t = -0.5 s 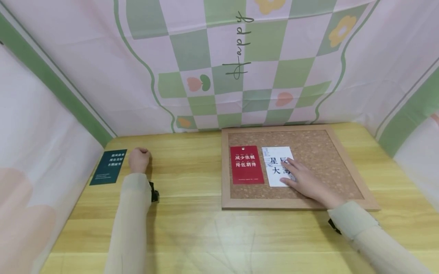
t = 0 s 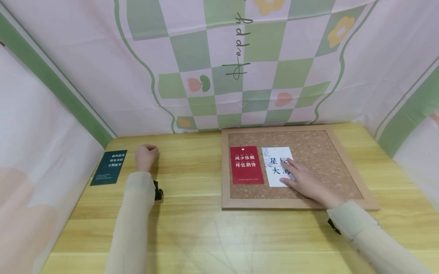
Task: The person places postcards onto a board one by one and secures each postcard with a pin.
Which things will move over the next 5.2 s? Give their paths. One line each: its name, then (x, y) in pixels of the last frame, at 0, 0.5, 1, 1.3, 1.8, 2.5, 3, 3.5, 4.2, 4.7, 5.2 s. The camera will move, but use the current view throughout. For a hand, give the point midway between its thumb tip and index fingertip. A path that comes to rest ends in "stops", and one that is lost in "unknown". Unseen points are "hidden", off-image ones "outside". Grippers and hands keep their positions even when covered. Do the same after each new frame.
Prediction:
small metal thumbtack: hidden hidden hidden hidden (197, 134) (228, 135) (243, 136) (252, 136) (268, 141) (270, 144) (272, 147)
left hand: (166, 149) (173, 143) (181, 139) (189, 136) (206, 134) (237, 134) (252, 135) (261, 135) (277, 140) (279, 143) (281, 146)

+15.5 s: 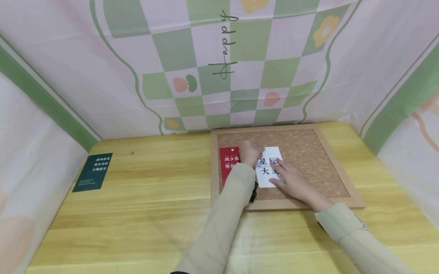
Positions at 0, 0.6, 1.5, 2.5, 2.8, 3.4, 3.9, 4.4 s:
left hand: (272, 149) (271, 150) (269, 146) (272, 146) (271, 144) (246, 131) (205, 126) (169, 125)

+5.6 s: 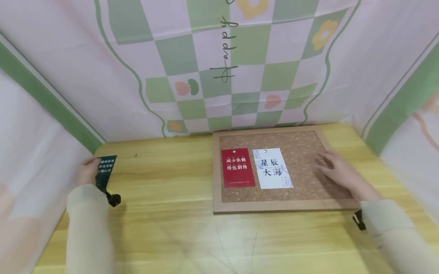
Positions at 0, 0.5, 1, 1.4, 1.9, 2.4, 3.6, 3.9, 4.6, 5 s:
dark green postcard with white text: hidden (101, 173) (100, 173) (100, 173) (103, 174) (103, 175) (100, 160) (111, 149) (137, 138) (149, 135)
right hand: (324, 159) (334, 163) stops

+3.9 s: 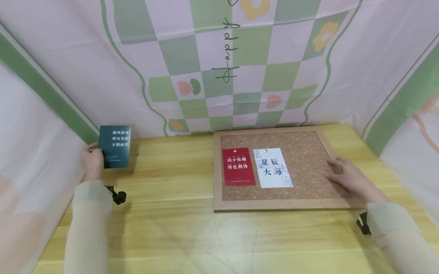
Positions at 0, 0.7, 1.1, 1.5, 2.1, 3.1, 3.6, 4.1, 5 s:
dark green postcard with white text: (114, 147) (139, 136) (152, 134) (164, 133) (177, 135) (215, 143) (236, 153) (255, 158) (287, 168)
left hand: (106, 147) (133, 134) (146, 131) (159, 131) (172, 133) (212, 139) (234, 146) (254, 151) (284, 162)

